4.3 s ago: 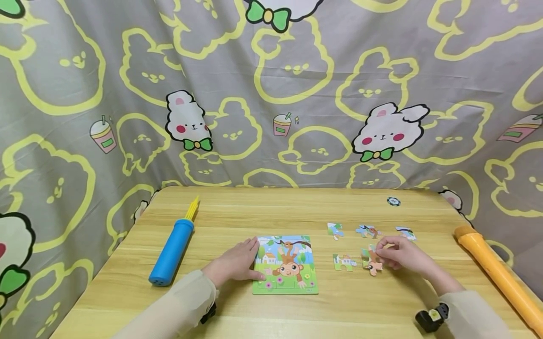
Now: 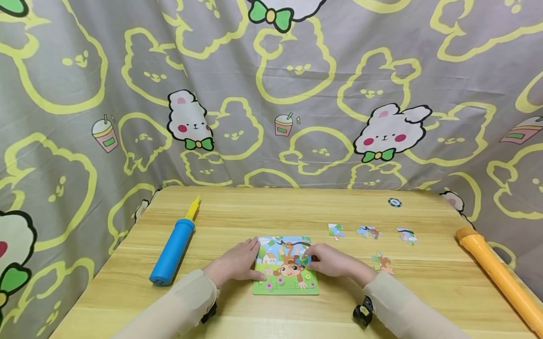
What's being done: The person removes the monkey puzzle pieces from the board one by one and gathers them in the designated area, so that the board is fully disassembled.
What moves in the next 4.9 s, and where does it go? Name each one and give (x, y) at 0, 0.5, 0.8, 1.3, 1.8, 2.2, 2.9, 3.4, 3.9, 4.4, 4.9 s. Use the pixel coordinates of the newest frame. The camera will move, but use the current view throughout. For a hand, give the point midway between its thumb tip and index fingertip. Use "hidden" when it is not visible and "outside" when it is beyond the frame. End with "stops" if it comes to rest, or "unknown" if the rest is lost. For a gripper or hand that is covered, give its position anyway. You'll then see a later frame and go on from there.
puzzle piece with monkey ear and tree: (300, 261) (314, 253) (342, 247) (402, 254) (423, 267) stops
right hand: (309, 270) (321, 255) (348, 247) (409, 250) (431, 264) (430, 263) (421, 254) (366, 244) (301, 268) (273, 277) (269, 278)

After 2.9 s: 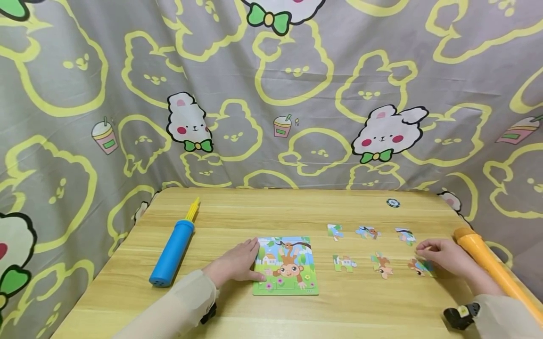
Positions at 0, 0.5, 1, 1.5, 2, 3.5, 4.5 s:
green corner puzzle piece with flowers: (266, 282) (266, 282) (266, 282) (266, 282) (265, 280) (269, 277) (351, 305)
right hand: (419, 254) (365, 244) (300, 268) (273, 278) (268, 278) (287, 272) (358, 301)

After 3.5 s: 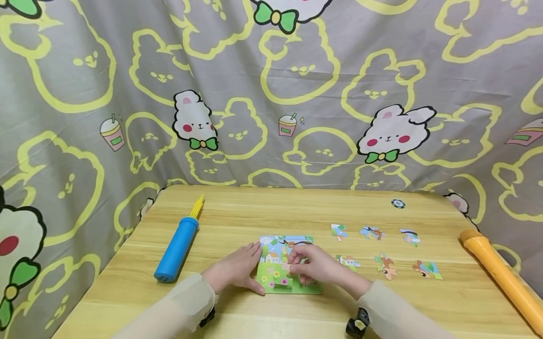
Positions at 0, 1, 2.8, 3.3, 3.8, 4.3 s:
green corner puzzle piece with flowers: (272, 275) (354, 305) (353, 310) stops
right hand: (290, 270) (362, 301) (296, 279) (294, 281) (295, 282) (296, 277)

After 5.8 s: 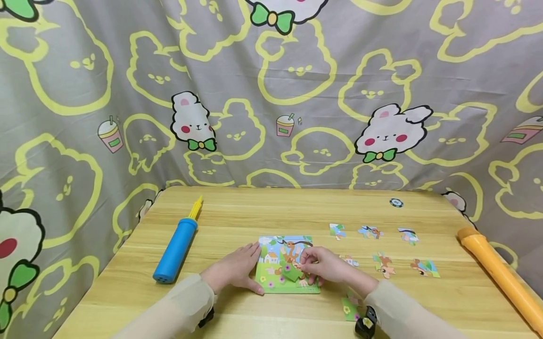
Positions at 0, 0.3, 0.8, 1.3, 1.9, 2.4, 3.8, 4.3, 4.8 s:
green edge puzzle piece with monkey chin: (294, 272) (293, 269) (335, 264) (388, 298) (399, 309) stops
green corner puzzle piece with monkey paw: (309, 283) (309, 283) (309, 283) (309, 283) (309, 283) (309, 283) (308, 278) (308, 275) (309, 271)
right hand: (302, 271) (302, 267) (343, 263) (401, 292) (409, 302) (373, 276) (304, 277) (304, 274) (316, 267)

